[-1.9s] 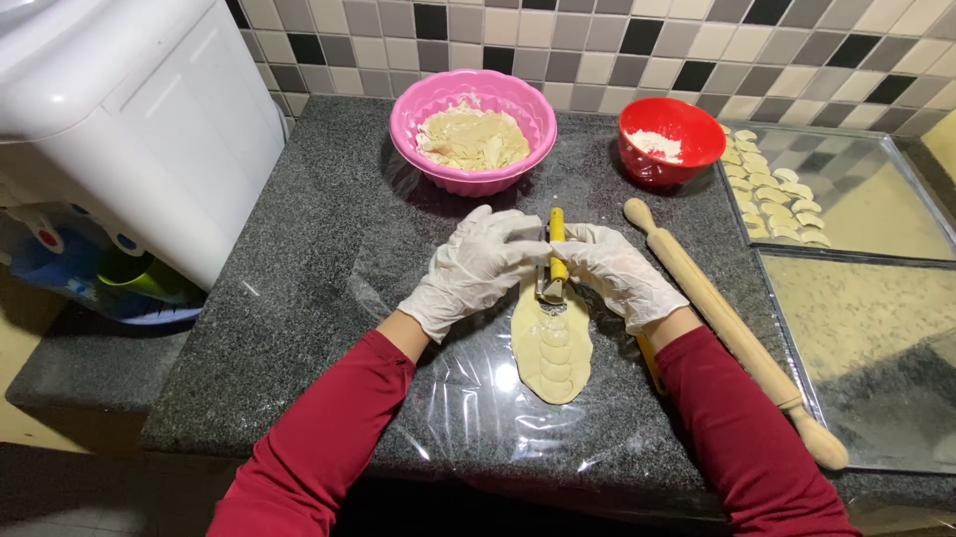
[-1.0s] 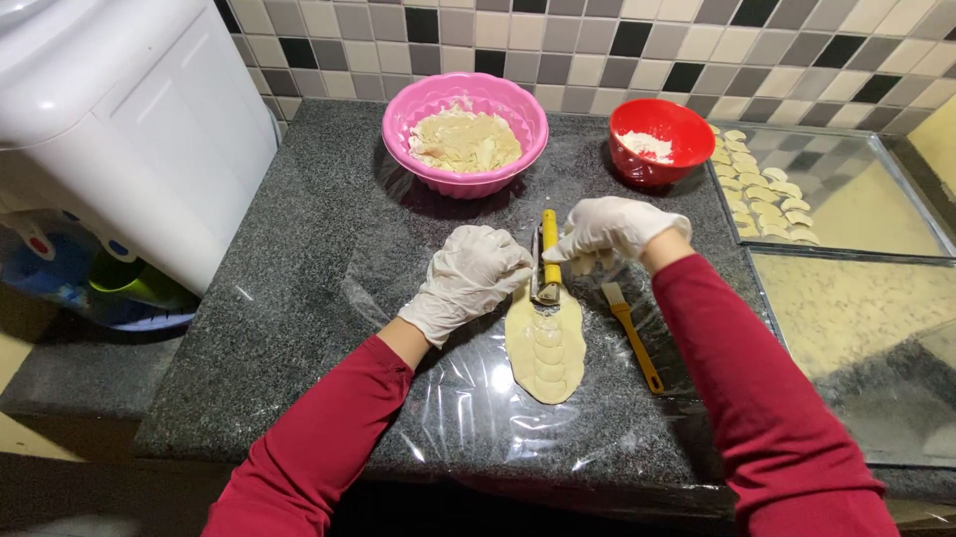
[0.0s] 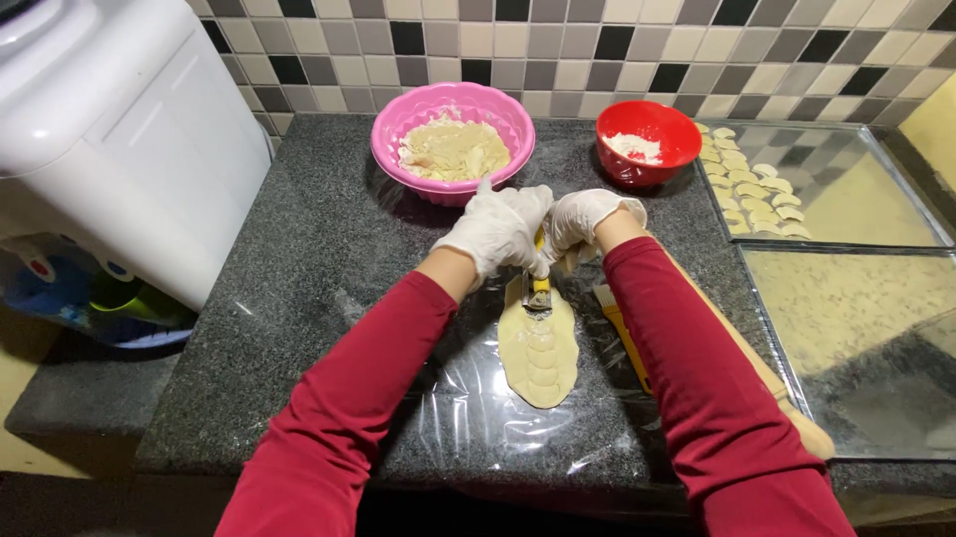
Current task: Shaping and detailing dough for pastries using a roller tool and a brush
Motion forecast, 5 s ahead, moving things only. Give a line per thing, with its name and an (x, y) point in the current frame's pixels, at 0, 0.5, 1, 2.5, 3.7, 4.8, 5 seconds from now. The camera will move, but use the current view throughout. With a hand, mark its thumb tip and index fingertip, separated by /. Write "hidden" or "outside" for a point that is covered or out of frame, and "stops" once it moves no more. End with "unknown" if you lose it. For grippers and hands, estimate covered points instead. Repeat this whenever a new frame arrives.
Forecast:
yellow-handled dough cutter: (539, 272) (536, 278) (537, 282) (537, 263) (587, 244) (593, 231) (593, 231)
left hand: (547, 275)/(539, 211) (543, 237)/(547, 201) (543, 241)/(542, 205) (505, 254)/(497, 246) (529, 282)/(520, 276) (521, 284)/(535, 263) (519, 288)/(535, 263)
right hand: (554, 284)/(574, 261) (578, 290)/(595, 273) (590, 316)/(605, 300) (523, 265)/(542, 269) (581, 240)/(601, 236) (560, 267)/(549, 257) (554, 272)/(550, 262)

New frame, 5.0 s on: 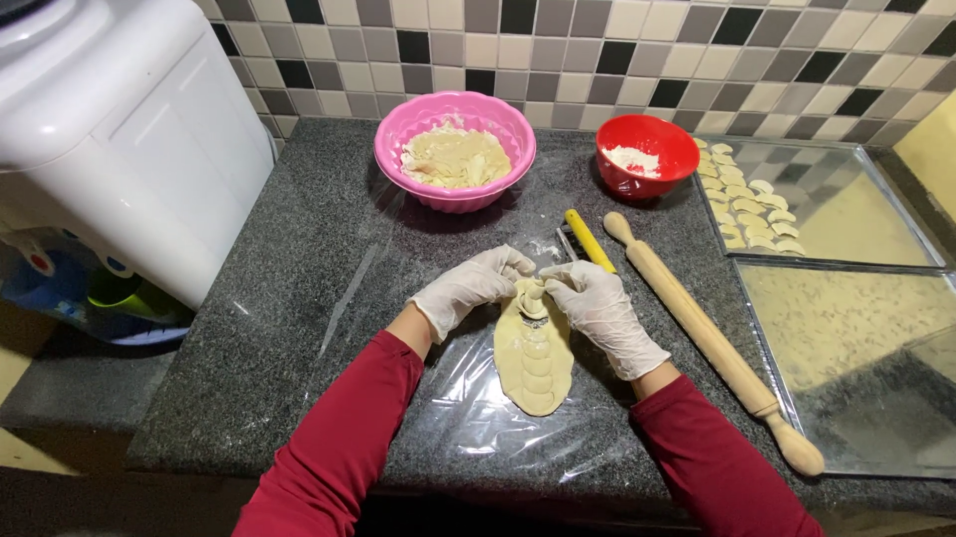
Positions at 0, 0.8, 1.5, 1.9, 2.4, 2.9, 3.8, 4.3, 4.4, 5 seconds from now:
orange pastry brush: (604, 345) (604, 345) (604, 345) (604, 345) (604, 345) (604, 345) (656, 273) (641, 151) (638, 149) (675, 165)
crescent dough piece: (532, 304) (535, 300) (538, 296) (562, 283) (550, 260) (529, 240) (534, 254) (542, 263) stops
left hand: (513, 296)/(530, 272) (530, 303)/(527, 275) (525, 291)/(525, 290) (524, 269)/(520, 261) (552, 258)/(559, 259) (537, 245)/(541, 245) (492, 213)/(538, 244) (508, 220)/(547, 255) (508, 220)/(548, 255) (516, 228)/(552, 260)
right hand: (548, 281)/(544, 271) (524, 310)/(545, 314) (546, 300)/(549, 308) (563, 273)/(570, 284) (570, 262)/(551, 257) (660, 233)/(657, 228) (689, 281)/(692, 292) (642, 155)/(639, 150) (643, 152)/(641, 144) (694, 146)/(695, 147)

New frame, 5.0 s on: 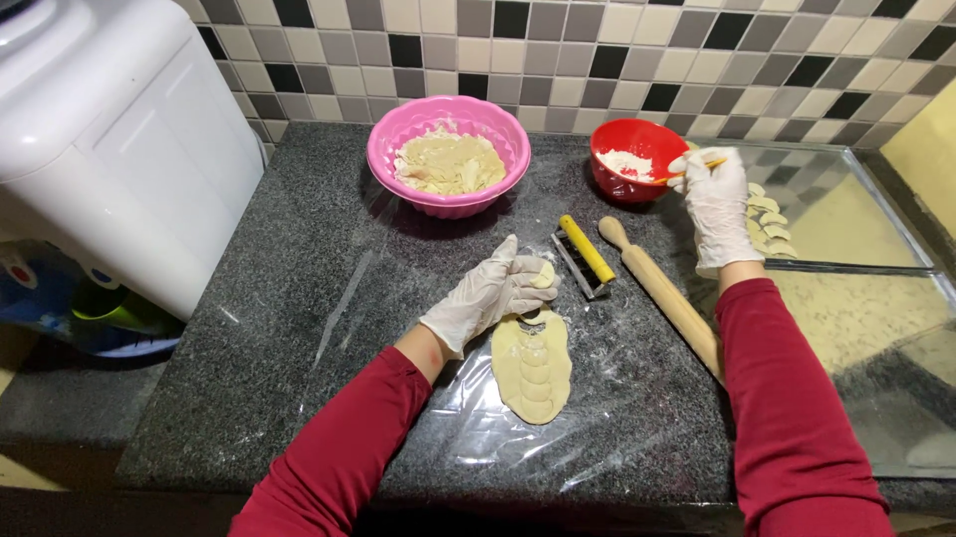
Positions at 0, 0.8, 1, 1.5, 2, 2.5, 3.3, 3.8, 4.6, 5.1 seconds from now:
orange pastry brush: (680, 176) (597, 255) (607, 252) (607, 255) (644, 237) (628, 244) (602, 260) (601, 260) (633, 280) (622, 374)
left hand: (515, 235)/(551, 266) (509, 231)/(555, 269) (511, 233)/(555, 272) (528, 243)/(556, 273) (534, 253)/(543, 258) (515, 240)/(569, 266) (511, 234)/(573, 258) (516, 234)/(575, 263) (524, 244)/(570, 259) (500, 233)/(574, 267)
right hand: (691, 152)/(693, 152) (627, 222)/(620, 220) (632, 216)/(626, 216) (629, 224)/(626, 222) (682, 213)/(661, 205) (664, 212)/(645, 207) (611, 233)/(601, 232) (618, 229)/(610, 227) (640, 230)/(621, 231) (586, 267)/(592, 259)

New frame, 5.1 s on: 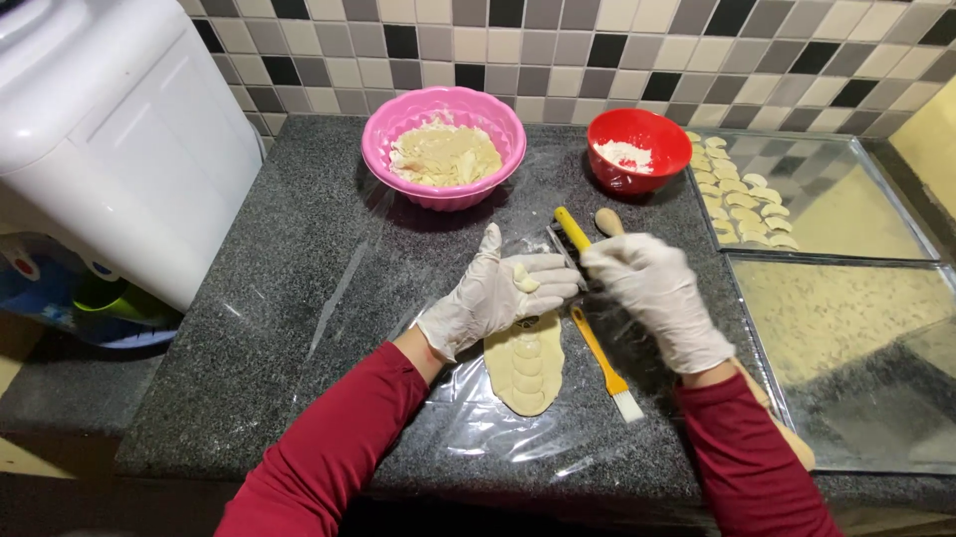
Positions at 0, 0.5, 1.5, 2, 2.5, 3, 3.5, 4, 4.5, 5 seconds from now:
crescent dough piece: (524, 279) (534, 287) (551, 277) (544, 269) (547, 270) (553, 266) (533, 288) (517, 272) stops
left hand: (490, 226)/(565, 260) (520, 236)/(576, 274) (549, 268)/(557, 266) (537, 255)/(552, 252) (536, 254)/(547, 243) (556, 265)/(550, 241) (482, 230)/(563, 252) (461, 216)/(548, 230) stops
right hand: (572, 260)/(579, 252) (528, 300)/(527, 281) (596, 238)/(592, 240) (582, 251)/(572, 254) (569, 252)/(559, 259) (544, 265)/(548, 265) (578, 275)/(577, 249) (533, 306)/(519, 254) (535, 299)/(522, 246) (537, 283)/(517, 249)

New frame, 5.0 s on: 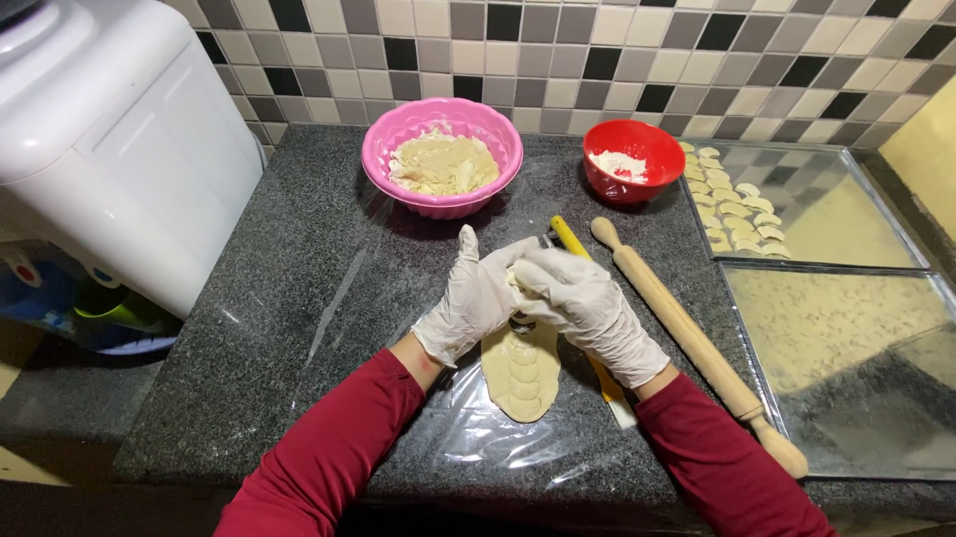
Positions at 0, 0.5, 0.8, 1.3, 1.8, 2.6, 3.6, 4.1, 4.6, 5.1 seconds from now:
crescent dough piece: (515, 279) (554, 279) (557, 282) (551, 280) (548, 280) (544, 277) hidden hidden hidden hidden
crescent dough piece: hidden hidden hidden hidden hidden hidden (525, 344) (524, 344) (531, 341) (543, 288)
left hand: (462, 228)/(538, 238) (540, 264)/(548, 257) (550, 281)/(545, 278) (554, 282)/(548, 274) (562, 284)/(558, 274) (555, 279)/(551, 276) (544, 281)/(543, 268) (519, 257)/(529, 253) (525, 261)/(534, 257) (552, 272)/(568, 292)
right hand: (534, 290)/(514, 256) (555, 263)/(544, 264) (563, 266)/(547, 269) (546, 273)/(554, 271) (557, 262)/(560, 260) (543, 258)/(544, 274) (551, 267)/(549, 267) (529, 364)/(529, 335) (530, 364)/(531, 345) (546, 296)/(544, 281)

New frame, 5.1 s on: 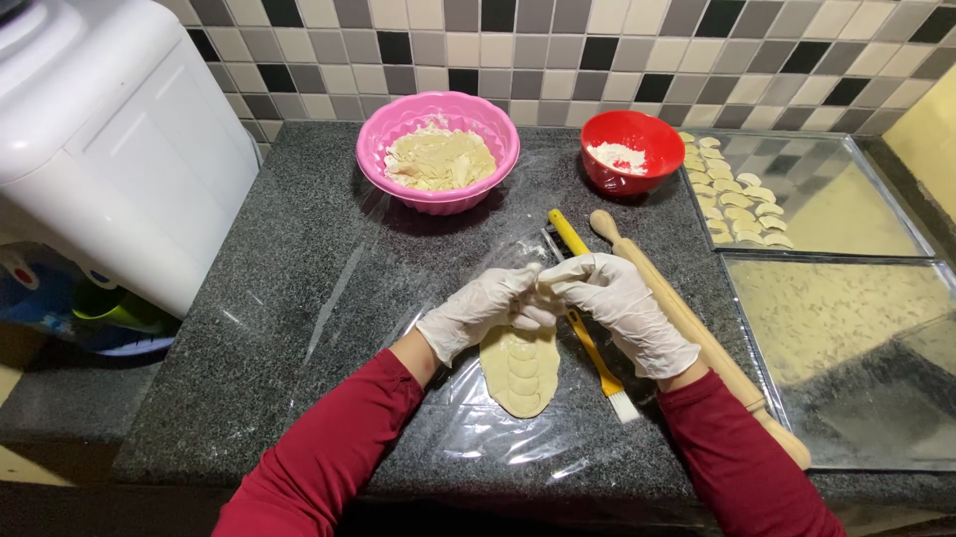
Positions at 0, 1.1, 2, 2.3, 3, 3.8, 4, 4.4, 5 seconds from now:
crescent dough piece: hidden (537, 282) (546, 277) (563, 271) (819, 235) (800, 243) (800, 243) hidden hidden
crescent dough piece: (541, 282) hidden hidden hidden hidden hidden hidden (761, 185) (757, 173)
left hand: (549, 265)/(566, 286) (539, 267)/(552, 266) (491, 233)/(553, 240) (493, 232)/(551, 236) (491, 234)/(546, 242) stops
right hand: (543, 290)/(541, 275) (582, 246)/(573, 243) (541, 273)/(546, 263) (548, 263)/(555, 257) (853, 246)/(836, 230) (815, 233)/(824, 238) (808, 192)/(806, 197) (761, 175)/(765, 189) (747, 175)/(753, 175)

